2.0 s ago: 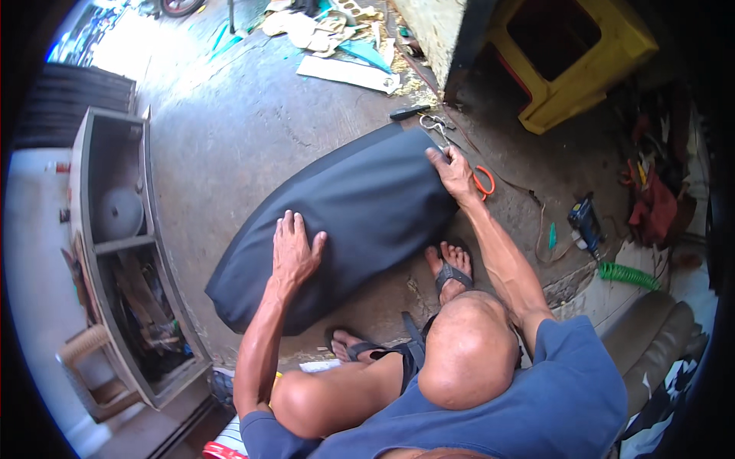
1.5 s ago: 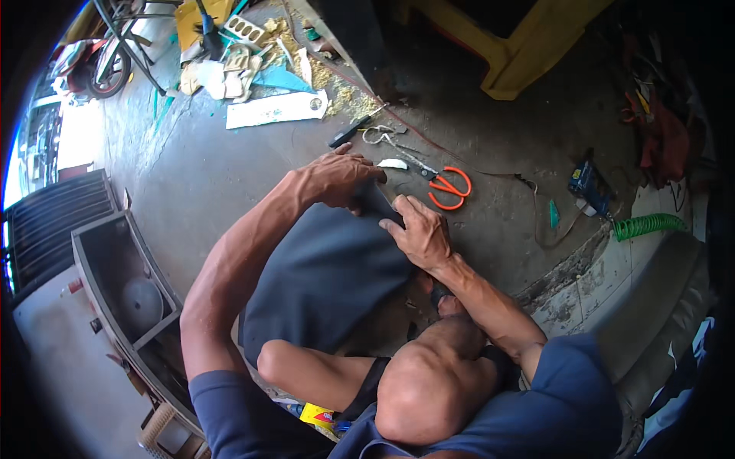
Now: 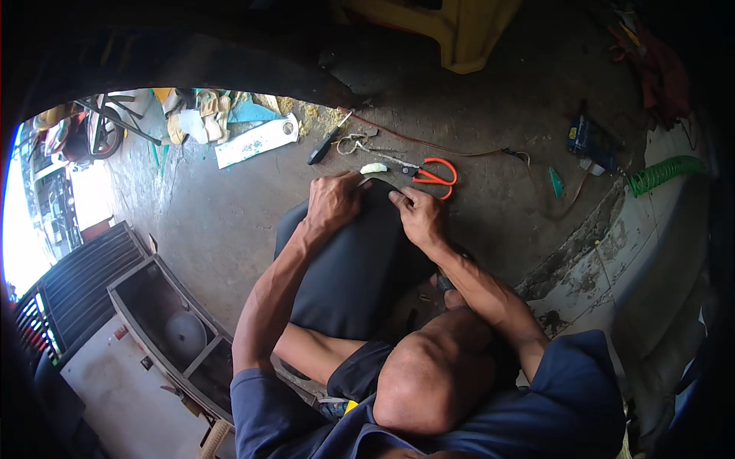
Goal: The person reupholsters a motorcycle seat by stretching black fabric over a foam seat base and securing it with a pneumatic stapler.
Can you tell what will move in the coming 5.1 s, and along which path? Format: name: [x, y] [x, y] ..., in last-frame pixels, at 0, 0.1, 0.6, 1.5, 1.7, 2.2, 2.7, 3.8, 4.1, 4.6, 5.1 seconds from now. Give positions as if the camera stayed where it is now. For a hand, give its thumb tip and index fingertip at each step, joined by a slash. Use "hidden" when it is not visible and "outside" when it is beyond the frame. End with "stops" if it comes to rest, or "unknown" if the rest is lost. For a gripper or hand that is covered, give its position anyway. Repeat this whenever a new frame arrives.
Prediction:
motorcycle seat with black vinyl cover: [347, 262] [348, 260] [340, 273] [355, 263] [356, 264] [299, 302] [243, 392] [316, 264] stops
bunch of keys on a white cord: [354, 143] [354, 143] [354, 143] [354, 143] [354, 143] [354, 143] [355, 132] [378, 252] [377, 255] stops
left hand: [369, 188]/[361, 185] [372, 183]/[361, 182] [384, 217]/[384, 202] [382, 198]/[374, 197] [380, 199]/[372, 199] [245, 262]/[240, 262] outside [371, 250]/[374, 226] [374, 248]/[372, 231] [385, 258]/[376, 236] [388, 257]/[379, 240]
right hand: [392, 193]/[400, 200] [393, 190]/[401, 201] [389, 193]/[390, 201] [585, 158]/[590, 129] [583, 155]/[586, 125] [584, 145]/[585, 115] [364, 123]/[365, 122] [412, 218]/[399, 212] stops

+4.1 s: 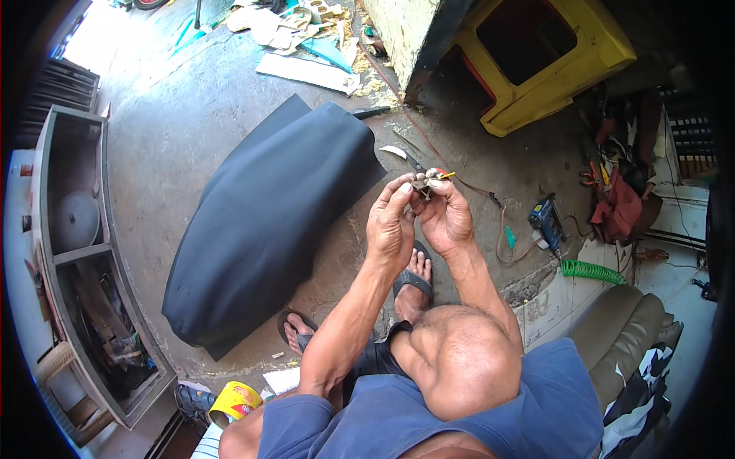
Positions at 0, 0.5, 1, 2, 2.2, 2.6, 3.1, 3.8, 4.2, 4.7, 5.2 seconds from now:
bunch of keys on a white cord: [425, 184] [428, 186] [428, 187] [426, 189] [427, 188] [421, 174] outside outside [354, 185] [364, 168] [283, 176]
left hand: [408, 187]/[409, 176] [414, 199]/[413, 180] [415, 200]/[414, 184] [412, 201]/[411, 185] [412, 201]/[411, 182] [388, 186]/[392, 173] [327, 163]/[336, 159] [371, 182]/[375, 182] [252, 159]/[277, 134] [336, 173]/[356, 158] [248, 178]/[274, 165]
right hand: [439, 184]/[433, 175] [442, 184]/[435, 175] [443, 185]/[437, 174] [440, 186]/[434, 176] [437, 188]/[431, 179] [416, 170]/[414, 162] outside outside [357, 181]/[347, 181] [377, 157]/[357, 152] [298, 157]/[273, 158]

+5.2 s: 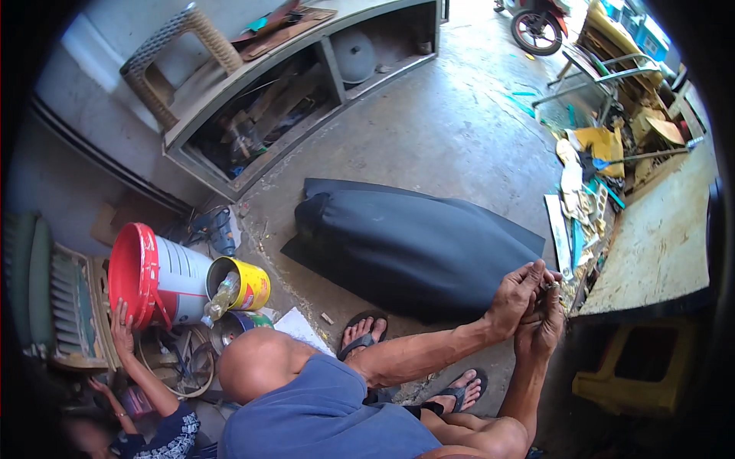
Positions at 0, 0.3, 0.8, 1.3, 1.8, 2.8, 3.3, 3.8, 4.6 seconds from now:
motorcycle seat with black vinyl cover: [413, 252] [413, 252] [413, 252] [413, 252] [432, 253] [416, 276] [422, 276] [413, 260] [411, 151]
bunch of keys on a white cord: [544, 287] [495, 185] [157, 108] [205, 130] stops
left hand: [539, 265]/[551, 278] [492, 179]/[497, 181] [158, 103]/[155, 102] [328, 170]/[338, 147] [476, 273]/[491, 273] [331, 205]/[322, 188] [471, 279]/[475, 240] [523, 314]/[543, 304] [570, 73]/[557, 71]
right hand: [558, 290]/[549, 273] [526, 240]/[518, 231] [492, 336]/[490, 333] [490, 395]/[493, 391] [545, 309]/[543, 310] [551, 282]/[541, 283] [546, 285]/[536, 278] [530, 284]/[520, 283] [507, 365]/[503, 367]

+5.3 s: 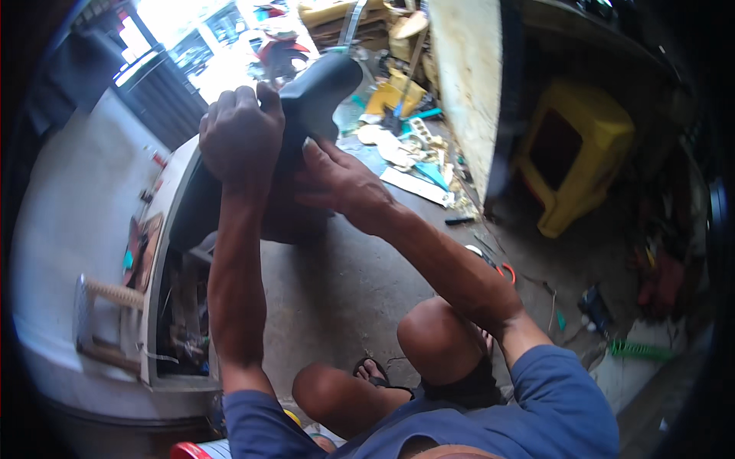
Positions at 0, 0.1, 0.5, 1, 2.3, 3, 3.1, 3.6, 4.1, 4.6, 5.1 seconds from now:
motorcycle seat with black vinyl cover: [281, 172] [327, 161] [425, 244] [409, 263] [411, 260] [411, 260] [411, 261] [421, 261] stops
blue pneumatic stapler: [595, 310] [595, 310] [595, 310] [592, 304] [513, 304] [512, 302] [511, 303] [562, 285] [552, 288] [543, 296] [527, 283]
left hand: [267, 84]/[251, 100] [340, 96]/[312, 110] [491, 280]/[503, 254] [480, 325]/[488, 306] [485, 328]/[490, 311] [483, 327]/[488, 310] [483, 327]/[487, 311] [538, 314]/[534, 279] [525, 311]/[519, 297] [520, 320]/[511, 311] [519, 309]/[515, 302]
right hand: [313, 137]/[299, 146] [386, 118]/[342, 130] [532, 235]/[497, 230] [581, 314]/[597, 294] [523, 317]/[518, 309] [522, 316]/[516, 308] [521, 316]/[516, 308] [552, 302]/[554, 309] [541, 305]/[541, 311] [535, 313]/[537, 318] [527, 293]/[527, 287]

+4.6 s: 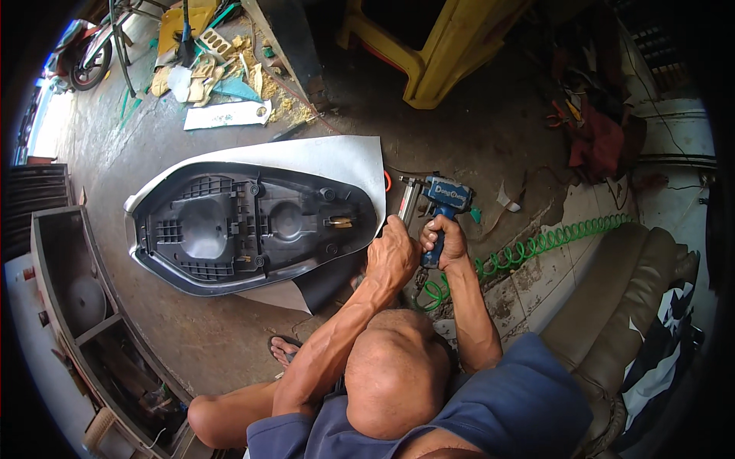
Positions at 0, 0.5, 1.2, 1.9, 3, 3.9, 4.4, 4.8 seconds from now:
blue pneumatic stapler: [434, 209] [396, 200] [384, 167] [391, 165] [402, 158] [454, 176] [469, 204] [462, 182]
orange-handled pliers: [556, 116] [556, 116] [541, 115] [543, 141] [460, 249] [464, 271] stops
left hand: [412, 238]/[396, 230] [404, 230]/[397, 217] [384, 172]/[391, 178] [399, 162]/[403, 167] [419, 162]/[418, 162] [424, 247]/[420, 222] [458, 276]/[442, 228] [441, 247]/[424, 221]
right hand: [431, 221]/[436, 228] [410, 200]/[408, 187] [531, 114]/[540, 111] [542, 142]/[546, 146] [456, 249]/[466, 239] [472, 165]/[469, 187] [484, 184]/[464, 166] [483, 171]/[476, 187]

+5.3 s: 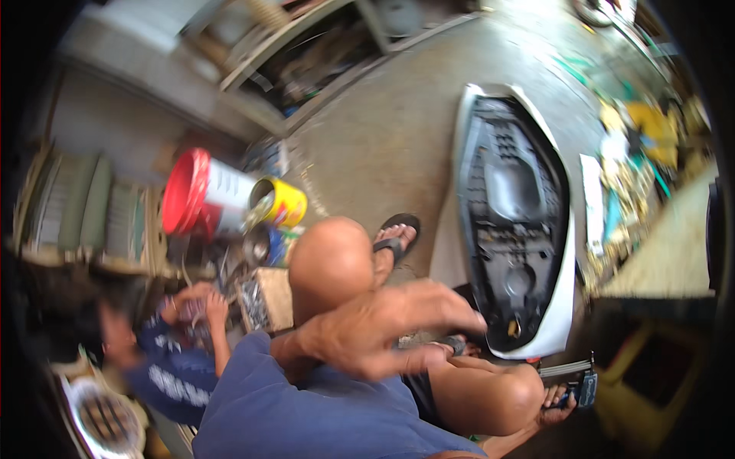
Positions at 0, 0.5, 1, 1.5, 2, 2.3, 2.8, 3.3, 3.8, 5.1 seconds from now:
motorcycle seat with black vinyl cover: [514, 224] [514, 224] [514, 224] [514, 224] [514, 224] [514, 224] [514, 224] [514, 224] [514, 224] [489, 226]
blue pneumatic stapler: [572, 384] [550, 230] [500, 215] [492, 232] [470, 221] [480, 235] [494, 231] [552, 248] [571, 362] [511, 410]
strip of staples: hidden hidden hidden [234, 294] [410, 167] [445, 178] [475, 206] hidden hidden hidden
left hand: [440, 360]/[476, 326] [273, 287]/[283, 274] [256, 309]/[251, 311] [238, 295]/[237, 298] [400, 159]/[401, 151] [452, 176]/[451, 169] [479, 209]/[475, 196] [414, 177]/[454, 196] [498, 257]/[490, 259] [483, 344]/[502, 340]
right hand: [577, 390]/[562, 395] [568, 231]/[558, 244] [525, 203]/[516, 221] [520, 228]/[510, 244] [503, 228]/[473, 205] [509, 250]/[482, 220] [520, 250]/[496, 219] [576, 266]/[549, 279] [552, 345]/[552, 347] [498, 349]/[485, 359]

